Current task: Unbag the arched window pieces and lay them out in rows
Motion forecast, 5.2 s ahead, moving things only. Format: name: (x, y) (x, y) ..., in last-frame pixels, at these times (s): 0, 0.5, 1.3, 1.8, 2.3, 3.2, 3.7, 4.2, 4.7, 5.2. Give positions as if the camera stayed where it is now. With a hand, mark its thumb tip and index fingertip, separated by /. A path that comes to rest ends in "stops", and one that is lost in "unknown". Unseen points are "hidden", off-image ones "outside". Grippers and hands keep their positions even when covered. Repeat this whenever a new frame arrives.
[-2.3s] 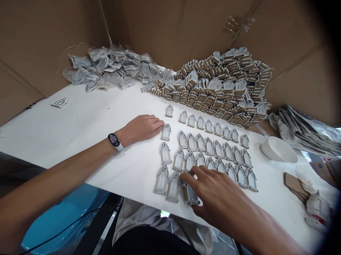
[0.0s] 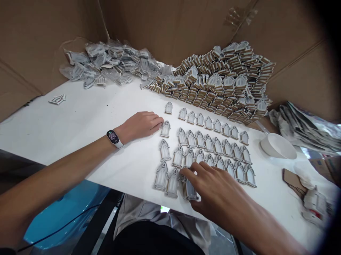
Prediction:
stack of arched window pieces: (190, 188) (189, 188) (190, 188) (190, 188) (179, 184) (175, 187) (165, 180) stops
right hand: (200, 196)/(184, 178) (201, 196)/(184, 177) (200, 195)/(184, 178) (200, 196)/(185, 179) (188, 193)/(178, 175) (182, 195)/(173, 178) (171, 188)/(165, 171) (168, 188)/(163, 174) (178, 190)/(162, 175) (178, 189)/(162, 178)

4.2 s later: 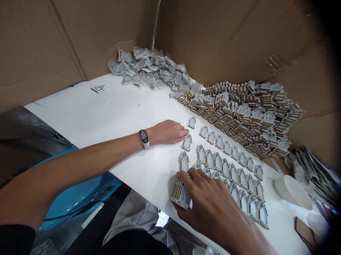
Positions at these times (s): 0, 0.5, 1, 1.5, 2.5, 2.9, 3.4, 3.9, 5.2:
stack of arched window pieces: (181, 193) (183, 194) (182, 195) (182, 197) (237, 116) (233, 104) (230, 95) (233, 97) hidden
right hand: (185, 202)/(182, 186) (196, 207)/(180, 187) (196, 206)/(181, 190) (197, 207)/(180, 191) (232, 128)/(227, 108) unknown

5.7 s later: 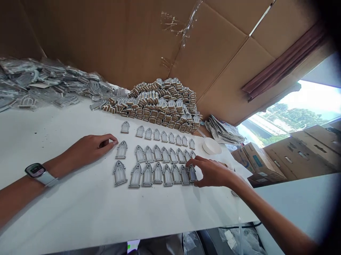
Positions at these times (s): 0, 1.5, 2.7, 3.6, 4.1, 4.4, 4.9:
stack of arched window pieces: (192, 174) (186, 174) (177, 175) (159, 94) (160, 97) stops
right hand: (196, 184)/(187, 167) (191, 182)/(180, 166) (179, 187)/(169, 169) (156, 103)/(156, 92) (163, 105)/(162, 88) (172, 165)/(164, 144) (165, 194)/(162, 169)

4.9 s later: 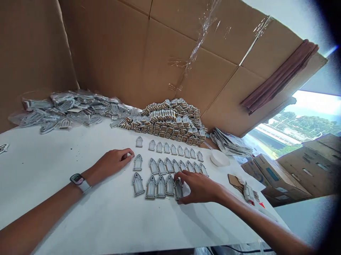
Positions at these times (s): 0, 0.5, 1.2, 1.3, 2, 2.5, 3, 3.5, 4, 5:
stack of arched window pieces: (178, 188) (171, 184) (167, 184) (163, 186) (162, 188) (153, 189) (151, 189) (140, 185) (139, 187) (182, 115)
right hand: (181, 205)/(175, 180) (172, 197)/(169, 177) (168, 196)/(163, 176) (166, 198)/(160, 177) (162, 203)/(158, 180) (155, 200)/(150, 180) (153, 202)/(150, 183) (144, 194)/(138, 178) (143, 196)/(135, 180) (180, 123)/(178, 114)

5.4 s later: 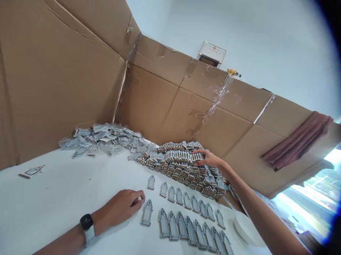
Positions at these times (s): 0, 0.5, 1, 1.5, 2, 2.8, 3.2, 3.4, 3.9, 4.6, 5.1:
stack of arched window pieces: hidden hidden hidden hidden (150, 219) (150, 213) (155, 215) (165, 220) (169, 223) (174, 221) (178, 224)
left hand: (143, 201)/(143, 206) (144, 202)/(144, 206) (145, 202)/(144, 208) (150, 219)/(150, 212) (144, 204)/(146, 205) (145, 200)/(147, 200) (144, 201)/(146, 200) (144, 201)/(146, 201) (144, 201)/(145, 203) stops

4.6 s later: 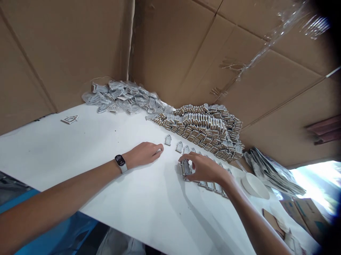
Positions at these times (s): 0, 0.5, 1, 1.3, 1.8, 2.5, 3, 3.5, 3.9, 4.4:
stack of arched window pieces: (186, 168) (189, 170) (192, 169) (197, 172) (196, 171) (205, 175) (203, 176) (202, 176) stops
right hand: (190, 177)/(180, 162) (194, 180)/(184, 166) (195, 179)/(186, 164) (202, 181)/(192, 166) (199, 182)/(190, 167) (210, 184)/(200, 168) (206, 187)/(197, 170) (205, 187)/(197, 171) (202, 188)/(196, 170) (201, 187)/(195, 170)

